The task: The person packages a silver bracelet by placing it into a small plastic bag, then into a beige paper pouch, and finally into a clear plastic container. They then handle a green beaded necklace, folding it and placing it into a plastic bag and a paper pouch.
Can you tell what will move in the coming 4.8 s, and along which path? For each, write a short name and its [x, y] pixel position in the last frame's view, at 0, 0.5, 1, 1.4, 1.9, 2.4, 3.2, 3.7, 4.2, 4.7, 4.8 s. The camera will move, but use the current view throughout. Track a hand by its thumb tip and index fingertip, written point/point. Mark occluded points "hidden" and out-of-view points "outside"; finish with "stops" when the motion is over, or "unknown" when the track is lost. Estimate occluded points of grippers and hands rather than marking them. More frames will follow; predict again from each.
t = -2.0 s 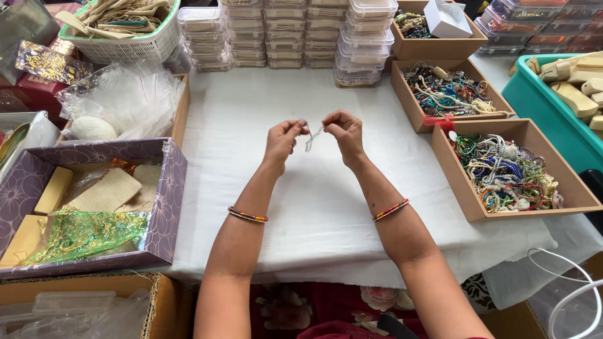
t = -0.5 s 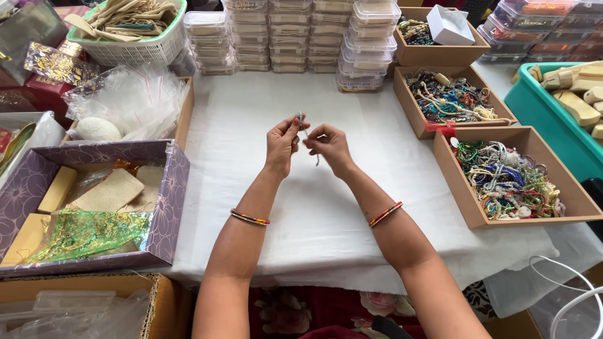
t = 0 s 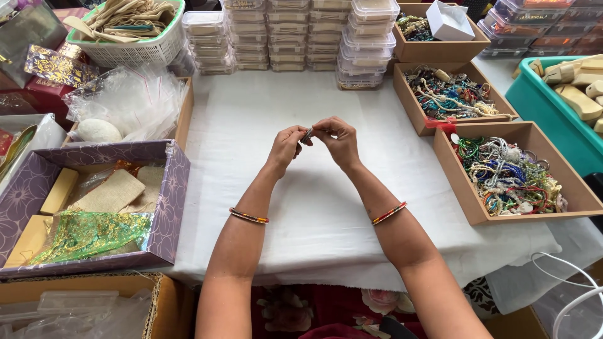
silver bracelet: [307, 136] [310, 141] [311, 141] [309, 143] [314, 144] [315, 151] [313, 158] [314, 154] [322, 167] stops
small clear plastic bag: hidden hidden hidden hidden hidden hidden hidden [265, 105] [309, 154] [295, 156] [299, 154]
left hand: [301, 132]/[311, 137] [303, 130]/[309, 137] [304, 131]/[306, 134] [306, 131]/[308, 135] [308, 136]/[308, 134] [298, 128]/[290, 128] [127, 92]/[130, 98] [270, 111]/[272, 111] [308, 152]/[300, 151] [303, 166]/[313, 155] [309, 171]/[317, 157]
right hand: [315, 131]/[314, 129] [312, 134]/[313, 132] [310, 134]/[311, 132] [311, 135]/[312, 134] [316, 133]/[314, 130] [312, 142]/[313, 140] [310, 149]/[309, 147] [313, 146]/[312, 144] [320, 160]/[318, 153] [320, 161]/[320, 159] [318, 161]/[320, 158]

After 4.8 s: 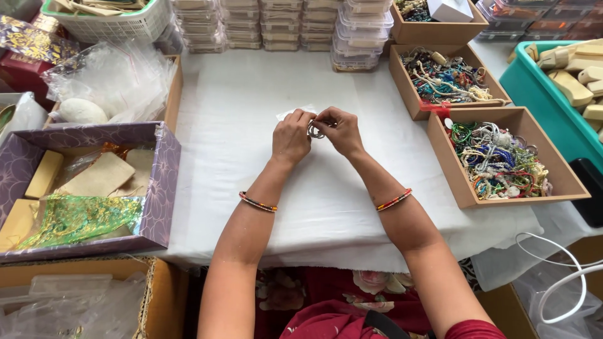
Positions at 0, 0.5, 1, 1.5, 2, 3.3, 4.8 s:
silver bracelet: [315, 131] [315, 129] [314, 124] [319, 126] [325, 136] [317, 152] hidden
small clear plastic bag: [296, 116] [296, 118] [304, 118] [322, 121] [326, 112] [316, 147] [311, 135]
left hand: [305, 132]/[314, 119] [310, 133]/[313, 116] [308, 128]/[315, 116] [312, 122]/[311, 118] [317, 124]/[319, 117] [300, 153]/[308, 151] [280, 126]/[275, 120]
right hand: [314, 122]/[316, 120] [319, 131]/[320, 123] [320, 139]/[314, 131] [325, 117]/[338, 97] [340, 101]/[336, 104] [331, 161]/[331, 153] [320, 142]/[320, 139]

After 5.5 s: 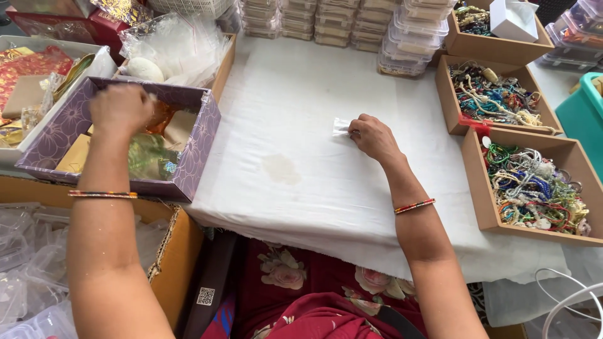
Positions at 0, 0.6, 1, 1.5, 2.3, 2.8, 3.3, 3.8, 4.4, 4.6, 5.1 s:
small clear plastic bag: [343, 127] [361, 117] [371, 103] [337, 122] [337, 116] hidden hidden hidden hidden hidden hidden
beige drawstring pouch: [250, 120] [329, 114] [325, 110] [317, 109] [317, 105] [314, 106] [316, 102] [327, 97] [326, 107] stops
left hand: [154, 99]/[143, 103] [301, 93]/[288, 71] [338, 138]/[333, 132] [323, 114]/[326, 113] [324, 124]/[329, 114] [326, 127]/[332, 113] [329, 129]/[339, 116] [323, 123]/[334, 113] [322, 127]/[322, 113] [322, 126]/[324, 111] [321, 126]/[323, 118]
right hand: [352, 135]/[351, 133] [376, 120]/[372, 123] [377, 112]/[378, 110] [347, 134]/[345, 132] [347, 124]/[346, 123] [342, 131]/[344, 128] [331, 131]/[331, 124] [328, 131]/[327, 126] [329, 130]/[332, 109] [345, 120]/[341, 111] [330, 125]/[339, 114]

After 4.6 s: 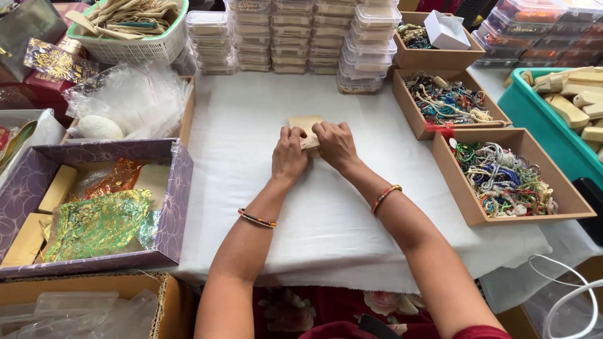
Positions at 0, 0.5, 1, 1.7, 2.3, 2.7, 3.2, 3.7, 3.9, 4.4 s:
beige drawstring pouch: [305, 133] [305, 129] [308, 134] [312, 134] [312, 135] [312, 134] [317, 134] [317, 130] [327, 130] [318, 119]
left hand: [302, 149]/[302, 135] [301, 149]/[301, 141] [288, 157]/[293, 144] [292, 153]/[296, 146] [295, 158]/[297, 152] [290, 138]/[293, 134] [304, 155]/[305, 150] [313, 141]/[308, 135] [315, 130]/[312, 117] [310, 137]/[310, 130]
right hand: [323, 140]/[318, 132] [309, 147]/[316, 135] [345, 143]/[340, 140] [343, 144]/[341, 138] [346, 145]/[344, 142] [346, 142]/[340, 135] [334, 154]/[332, 147] [327, 142]/[326, 136] [341, 117]/[344, 109] [335, 137]/[335, 134]

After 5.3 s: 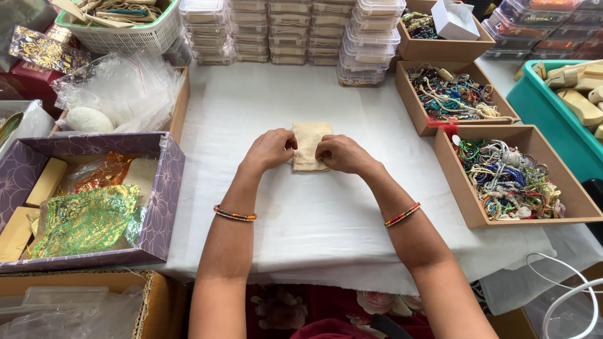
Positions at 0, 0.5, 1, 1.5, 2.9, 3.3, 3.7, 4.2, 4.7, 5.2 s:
beige drawstring pouch: [311, 146] [311, 144] [311, 143] [320, 148] [323, 144] [319, 131] [321, 135] [324, 136] [321, 130] [323, 131]
left hand: [293, 153]/[293, 148] [293, 154]/[287, 148] [301, 152]/[302, 151] [313, 148]/[308, 152] [316, 147]/[326, 136] [315, 142]/[320, 132] [314, 138]/[311, 133] [316, 143]/[323, 139] stops
right hand: [324, 160]/[320, 158] [329, 162]/[319, 160] [321, 165]/[315, 161] [329, 143]/[324, 142] [334, 115]/[331, 117] [324, 129]/[327, 120] [326, 129]/[330, 129] [364, 107]/[377, 87] [326, 134]/[325, 128] [323, 137]/[328, 130]

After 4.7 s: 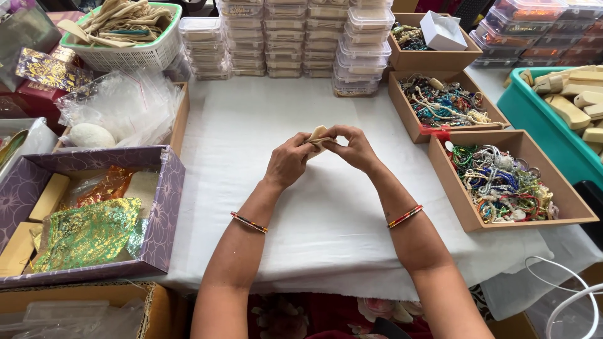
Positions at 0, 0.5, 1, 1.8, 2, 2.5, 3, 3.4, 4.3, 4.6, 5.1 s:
beige drawstring pouch: [318, 140] [320, 141] [317, 149] [319, 142] [319, 142] [305, 132] [305, 134] [305, 132] [324, 150] [323, 157] [326, 158]
left hand: [310, 149]/[316, 148] [314, 151]/[316, 147] [313, 155]/[317, 149] [311, 152]/[316, 151] [308, 151]/[316, 148] [300, 140]/[304, 125] [303, 140]/[305, 128] [294, 136]/[298, 121] [309, 158]/[317, 138] [308, 164]/[324, 143] [311, 165]/[325, 144]
right hand: [322, 144]/[322, 138] [320, 147]/[324, 140] [319, 143]/[317, 134] [318, 148]/[319, 134] [323, 151]/[317, 131] [307, 154]/[310, 144] [305, 153]/[311, 145] [312, 147]/[306, 141] [332, 128]/[326, 126] [315, 148]/[312, 136] [329, 124]/[329, 135]

